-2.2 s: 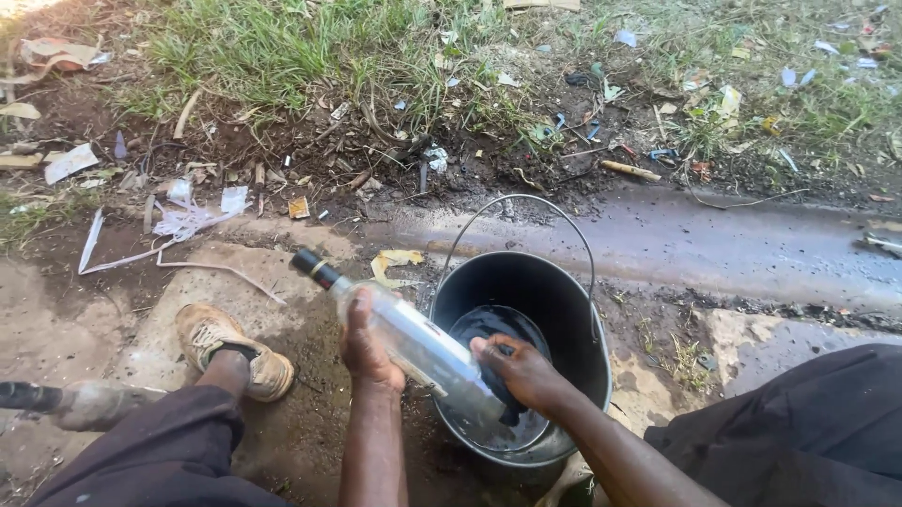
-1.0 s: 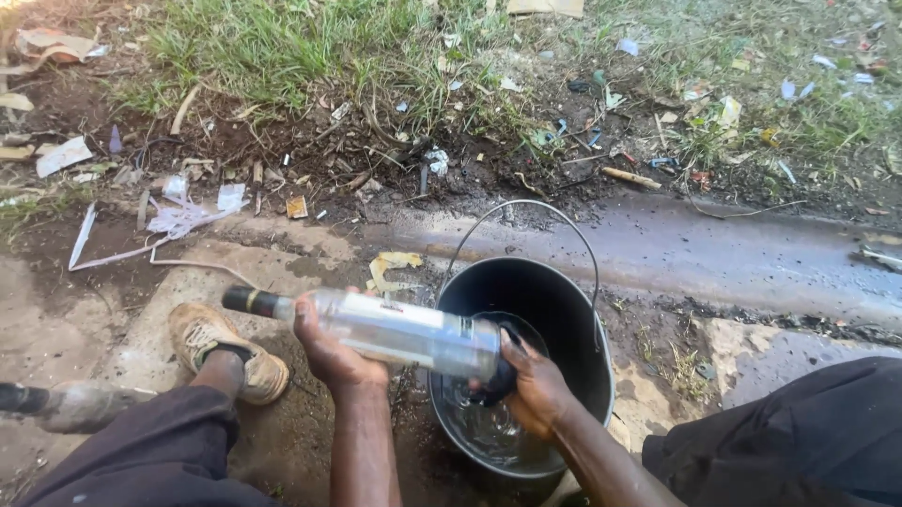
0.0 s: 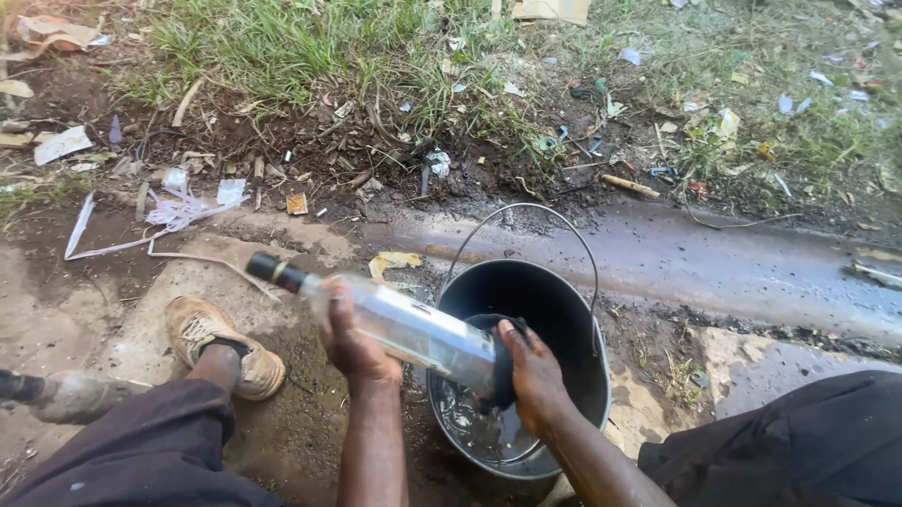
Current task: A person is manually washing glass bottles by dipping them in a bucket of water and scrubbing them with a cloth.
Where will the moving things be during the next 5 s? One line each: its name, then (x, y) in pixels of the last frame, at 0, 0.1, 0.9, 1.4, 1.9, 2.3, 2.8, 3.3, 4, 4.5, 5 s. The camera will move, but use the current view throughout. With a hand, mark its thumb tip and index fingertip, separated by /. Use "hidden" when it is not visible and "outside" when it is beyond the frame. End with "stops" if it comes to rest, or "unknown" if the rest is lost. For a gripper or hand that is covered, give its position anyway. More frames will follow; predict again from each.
clear glass bottle with black cap: (397, 324) (399, 329) (387, 315) (401, 319) (412, 343) (420, 331) (463, 335) (444, 334) (459, 343) (467, 362) (479, 359)
black cloth: (502, 365) (507, 373) (494, 386) (510, 395) (511, 342) (516, 428) (464, 336) (503, 319) (517, 445) (481, 319) (494, 298)
left hand: (343, 289)/(347, 277) (349, 292)/(350, 275) (339, 287)/(347, 263) (357, 291)/(373, 253) (337, 288)/(340, 301) (358, 280)/(362, 303) (416, 285)/(428, 293) (400, 295)/(401, 300) (461, 301)/(463, 311) (442, 300)/(447, 303) (457, 304)/(458, 308)
right hand: (497, 331)/(498, 322) (497, 324)/(505, 330) (478, 371)/(471, 330) (494, 346)/(465, 345) (497, 341)/(509, 340) (504, 369)/(511, 373) (459, 319)/(466, 309) (481, 309)/(492, 308) (496, 410)/(498, 405) (460, 340)/(467, 306) (490, 314)/(482, 284)

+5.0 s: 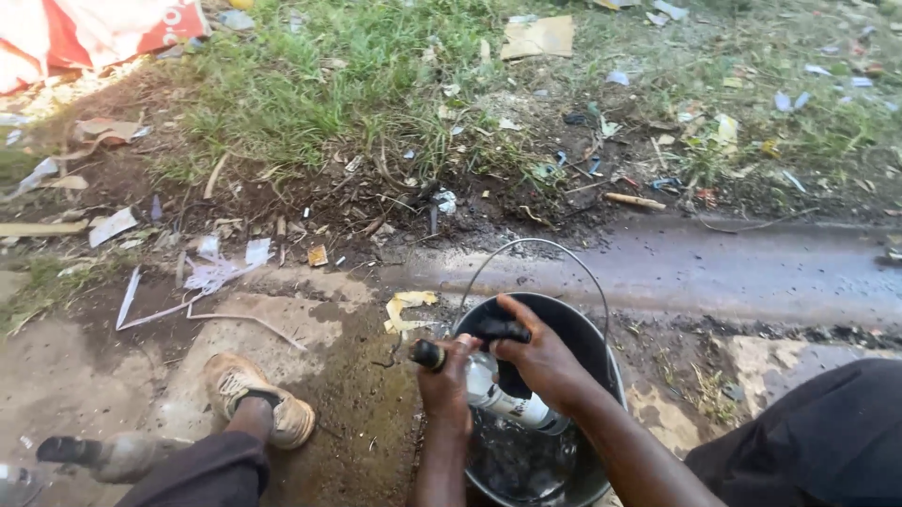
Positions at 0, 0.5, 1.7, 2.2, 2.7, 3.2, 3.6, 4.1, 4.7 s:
clear glass bottle with black cap: (493, 392) (498, 419) (463, 367) (468, 365) (453, 362) (460, 348) (462, 358) (463, 366) (487, 380)
black cloth: (499, 331) (493, 332) hidden (547, 433) (528, 343) (574, 369) (556, 381) (521, 404) (463, 345)
left hand: (467, 339)/(468, 342) (499, 359)/(499, 350) (421, 324)/(438, 333) (442, 321)/(453, 332) (363, 339)/(382, 353) (343, 343)/(370, 357) (358, 331)/(373, 354) (407, 334)/(414, 349) (405, 340)/(408, 360)
right hand: (496, 346)/(486, 318) (463, 323)/(473, 332) (540, 413)/(543, 411) (529, 427)/(519, 431) (515, 347)/(506, 351) (553, 361)/(551, 365) (502, 412)/(511, 421) (514, 399)/(487, 392) (437, 331)/(454, 345)

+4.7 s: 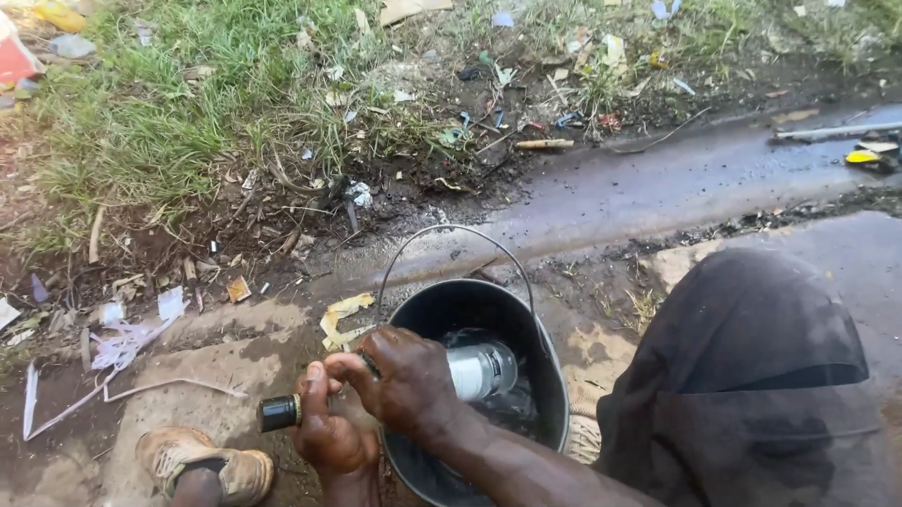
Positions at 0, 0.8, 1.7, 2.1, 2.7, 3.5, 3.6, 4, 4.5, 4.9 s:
clear glass bottle with black cap: (416, 386) (342, 391) (343, 398) (333, 398) (341, 383) (373, 388) (376, 396) (350, 397) (376, 372) (372, 389)
black cloth: (371, 365) (456, 346) (468, 346) (469, 326) (484, 312) (462, 319) (464, 311) (435, 339) (333, 386) (371, 396)
left hand: (316, 374)/(324, 394) (243, 389)/(257, 404) (222, 403)/(234, 420) (206, 400)/(224, 416) (232, 374)/(260, 393) (319, 340)/(329, 368) (333, 339)/(338, 372) (264, 367)/(273, 379) (300, 357)/(313, 374) (305, 354)/(313, 363)
right hand: (334, 362)/(365, 365) (434, 315)/(444, 315) (464, 290)/(455, 336) (449, 307)/(451, 328) (472, 330)/(472, 298) (448, 308)/(448, 290) (442, 306)/(443, 306) (439, 328)/(426, 319) (363, 431)/(354, 402) (381, 391)/(379, 364)

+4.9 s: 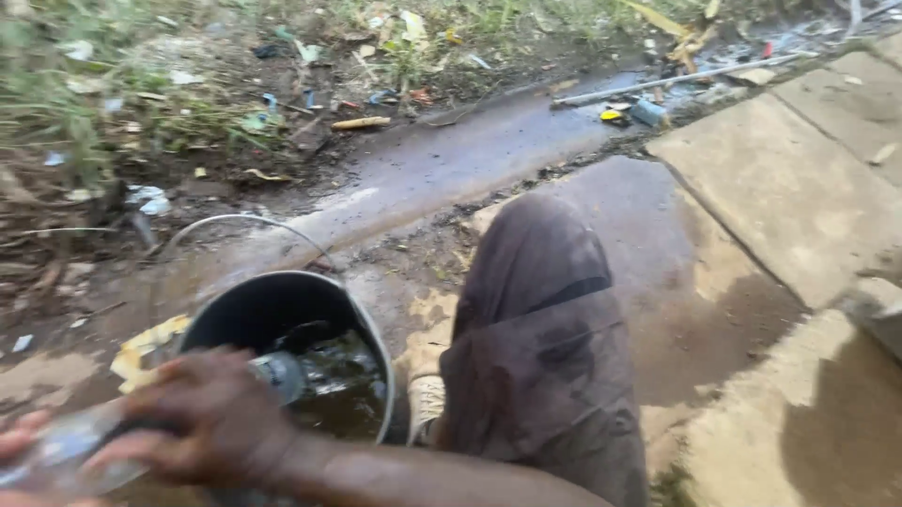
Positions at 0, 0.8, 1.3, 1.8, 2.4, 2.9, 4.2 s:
clear glass bottle with black cap: (155, 420) (136, 378) (142, 368) (149, 368) (143, 378) (138, 374) (151, 422)
black cloth: (141, 428) (241, 360) (197, 361) (201, 387) (209, 361) (248, 316) (306, 280)
left hand: (30, 406)/(53, 414) outside outside outside outside/(11, 461) outside outside
right hand: (155, 419)/(147, 389) (273, 297)/(270, 302) (156, 346)/(181, 341) (173, 364)/(189, 367) (171, 313)/(203, 340) (230, 268)/(238, 303) (227, 268)/(220, 243)

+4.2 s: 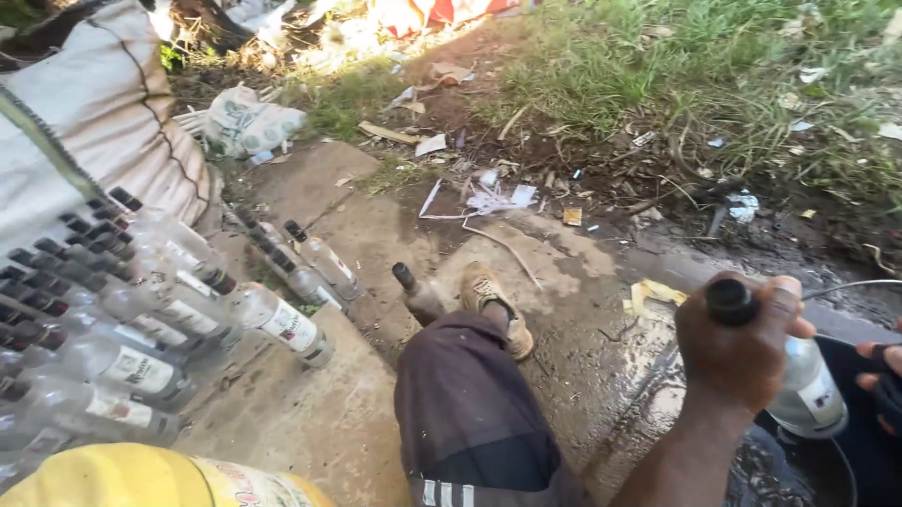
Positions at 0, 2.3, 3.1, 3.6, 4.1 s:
black cloth: (885, 387) hidden outside (832, 315) outside

